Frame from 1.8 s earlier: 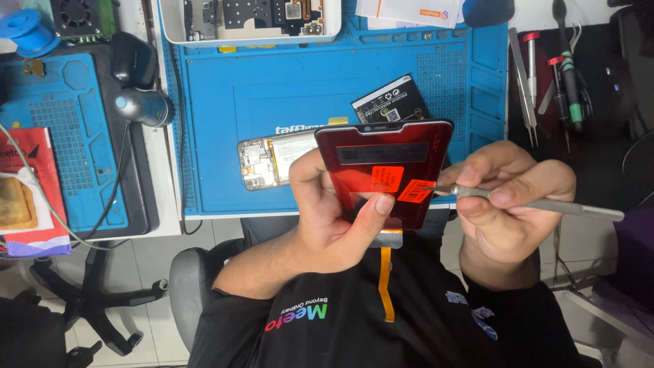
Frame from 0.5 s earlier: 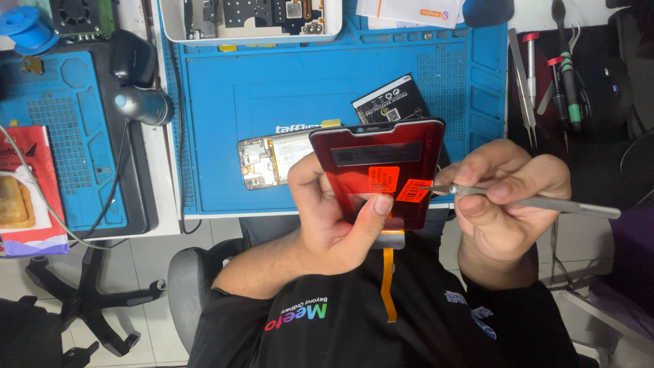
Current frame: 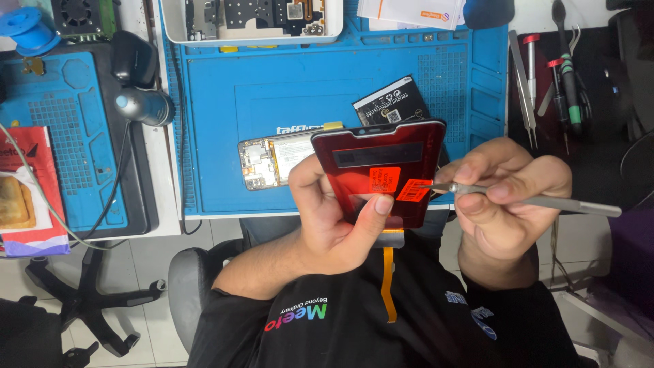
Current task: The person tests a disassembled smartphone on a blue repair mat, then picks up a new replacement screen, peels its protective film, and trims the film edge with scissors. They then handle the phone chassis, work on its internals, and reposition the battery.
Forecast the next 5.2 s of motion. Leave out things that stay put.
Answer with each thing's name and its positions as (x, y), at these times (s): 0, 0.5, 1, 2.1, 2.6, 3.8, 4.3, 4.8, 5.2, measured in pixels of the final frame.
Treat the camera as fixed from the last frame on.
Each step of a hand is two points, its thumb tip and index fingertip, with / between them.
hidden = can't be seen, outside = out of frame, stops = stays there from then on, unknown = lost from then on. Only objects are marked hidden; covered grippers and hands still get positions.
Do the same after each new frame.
red-backed replacement phone screen: (380, 174) (380, 175) (381, 177) (390, 175) (390, 174) (325, 149) (359, 155) (346, 167) (303, 191)
silver craft knife: (526, 198) (525, 196) (525, 193) (547, 165) (548, 165) (460, 113) stops
left hand: (382, 199)/(342, 156) (382, 201)/(342, 157) (382, 201)/(342, 158) (386, 201)/(350, 156) (386, 200)/(350, 155) (328, 166)/(346, 121) (298, 162)/(382, 114) (303, 210)/(365, 106) (278, 238)/(302, 113)
right hand: (470, 196)/(495, 186) (468, 195)/(497, 181) (471, 197)/(493, 182) (510, 187)/(512, 155) (504, 186)/(514, 153) outside outside outside (535, 170)/(550, 144)

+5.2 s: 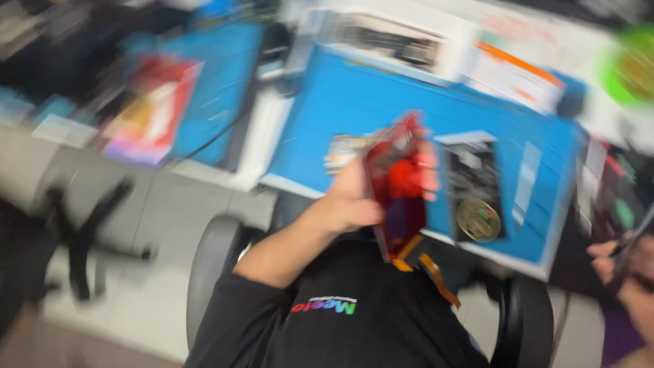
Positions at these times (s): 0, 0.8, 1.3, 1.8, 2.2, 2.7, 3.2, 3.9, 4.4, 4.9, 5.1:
red-backed replacement phone screen: (396, 186) (366, 184) (403, 184) (405, 184) (407, 186) (408, 187) (407, 186) (431, 166) (444, 181) stops
black-handled scissors: (627, 250) (485, 201) (490, 213) (490, 207) (492, 207) (494, 207) (515, 204) (566, 186) (593, 139) stops
left hand: (370, 213)/(413, 127) (338, 217)/(371, 134) (372, 230)/(422, 142) (375, 239)/(423, 147) (378, 241)/(423, 146) (380, 244)/(421, 150) (370, 232)/(427, 140) (431, 178)/(451, 146) (440, 197)/(454, 164) (441, 194)/(457, 159) (439, 192)/(456, 157)
right hand: (579, 257)/(600, 237) (487, 205)/(495, 193) (485, 237)/(498, 213) (488, 231)/(500, 210) (489, 229)/(501, 209) (490, 229)/(502, 210) (510, 228)/(529, 208) (567, 217)/(573, 201) (490, 190)/(482, 176) (500, 194)/(483, 184) (493, 186)/(482, 180)

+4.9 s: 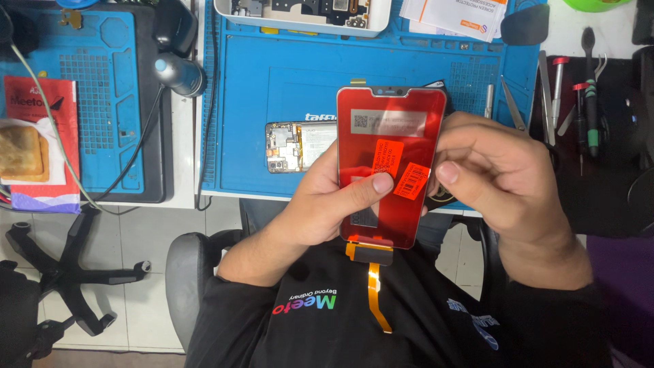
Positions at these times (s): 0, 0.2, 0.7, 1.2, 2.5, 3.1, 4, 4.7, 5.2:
red-backed replacement phone screen: (387, 166) (384, 163) (390, 168) (390, 175) (397, 171) (395, 173) (377, 136) (420, 117) (414, 113)
black-handled scissors: (516, 114) (516, 114) (516, 114) (516, 114) (516, 114) (516, 114) (516, 114) (591, 155) (585, 153)
left hand: (383, 182)/(396, 134) (380, 180)/(395, 132) (379, 178)/(401, 132) (374, 180)/(406, 131) (391, 189)/(388, 115) (392, 191)/(388, 124) (378, 145)/(374, 95) (402, 135)/(410, 90) (390, 135)/(398, 87)
right hand: (446, 168)/(427, 159) (437, 160)/(425, 156) (447, 157)/(433, 162) (438, 175)/(429, 175) (443, 180)/(440, 171) (439, 181)/(441, 173) (543, 127)/(548, 119) (580, 180)/(587, 161) (450, 220)/(452, 183)

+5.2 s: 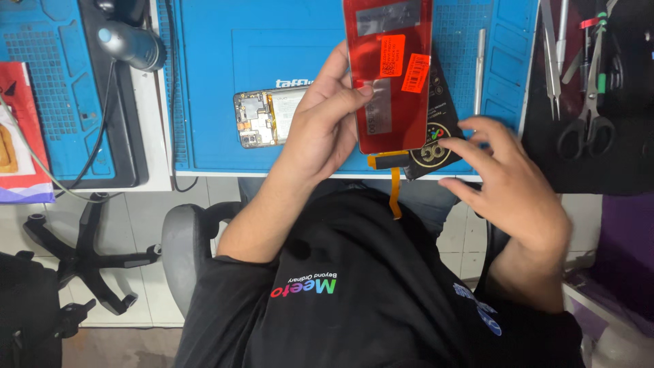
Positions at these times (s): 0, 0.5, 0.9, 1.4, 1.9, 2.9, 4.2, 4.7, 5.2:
red-backed replacement phone screen: (391, 67) (395, 82) (402, 93) (412, 91) (415, 88) (419, 69) (408, 97) (395, 95) (415, 76)
black battery box with gold logo: (437, 125) (414, 156) (367, 98) (367, 98) (367, 98) (367, 98) (367, 98) (362, 99) (388, 84)
left hand: (366, 96)/(373, 38) (374, 103)/(380, 44) (380, 111)/(393, 58) (384, 116)/(392, 59) (389, 128)/(383, 61) (384, 148)/(387, 82) (275, 140)/(244, 75) (264, 158)/(239, 93) (256, 157)/(234, 97)
right hand: (440, 186)/(442, 145) (399, 187)/(424, 137) (385, 169)/(433, 113) (395, 168)/(466, 89) (404, 152)/(444, 83) (410, 146)/(450, 68) (407, 153)/(440, 92) (355, 155)/(413, 90) (397, 136)/(451, 67)

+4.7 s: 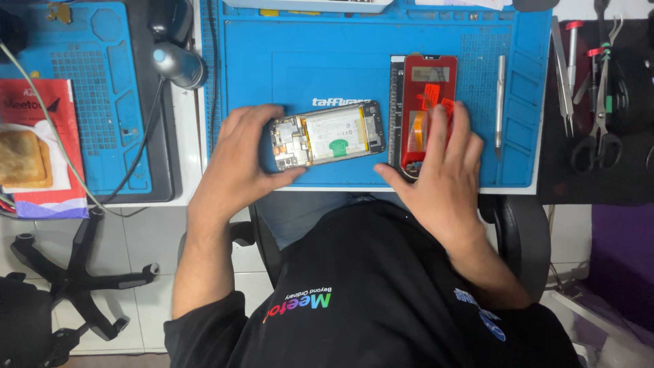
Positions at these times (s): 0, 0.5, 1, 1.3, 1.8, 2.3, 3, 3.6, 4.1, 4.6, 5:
red-backed replacement phone screen: (428, 112) (446, 95) (469, 61) outside (255, 50) (271, 61) (275, 50) stops
black battery box with gold logo: (401, 117) (422, 102) (452, 74) (390, 8) (253, 71) (276, 80) (284, 77) stops
open smartphone chassis with battery: (327, 136) (319, 136) (321, 136) (322, 136) (328, 141) (343, 141) (397, 106) (410, 126) (405, 128) (389, 102) (383, 105)
left hand: (299, 172)/(280, 110) (290, 171)/(274, 114) (293, 171)/(277, 112) (294, 170)/(282, 115) (302, 178)/(287, 122) (315, 175)/(302, 130) (392, 142)/(381, 91) (401, 152)/(395, 91) (386, 136)/(396, 90) (386, 153)/(380, 79) (376, 150)/(366, 75)
right hand: (383, 169)/(443, 109) (423, 151)/(477, 88) (469, 128)/(497, 63) (427, 48)/outside (299, 86)/(269, 24) (340, 92)/(330, 40) (423, 130)/(443, 91) (412, 124)/(420, 108) (417, 124)/(433, 106) (388, 164)/(408, 123) (386, 171)/(417, 128)

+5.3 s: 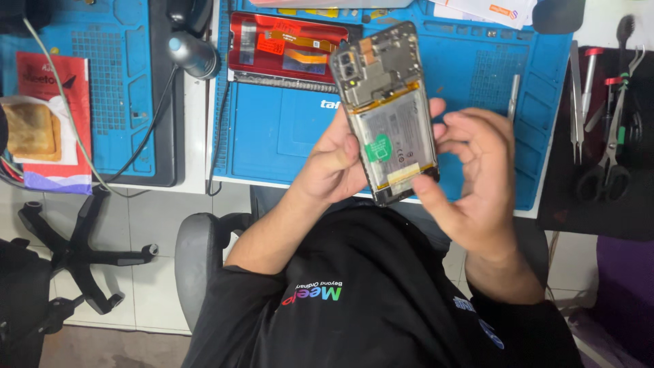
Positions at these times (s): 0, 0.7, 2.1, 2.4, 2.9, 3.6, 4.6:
open smartphone chassis with battery: (387, 114) (413, 142) (390, 115) (386, 121) (388, 120) (384, 115) (378, 109)
left hand: (349, 140)/(391, 77) (370, 146)/(410, 117) (374, 157)/(382, 85) (363, 161)/(381, 86) (373, 166)/(381, 84) (376, 164)/(375, 86) (373, 160)/(367, 81)
right hand: (411, 172)/(452, 116) (432, 134)/(439, 127) (377, 180)/(404, 140) (380, 180)/(408, 142) (387, 175)/(410, 142) (406, 144)/(411, 130) (404, 136)/(408, 122)

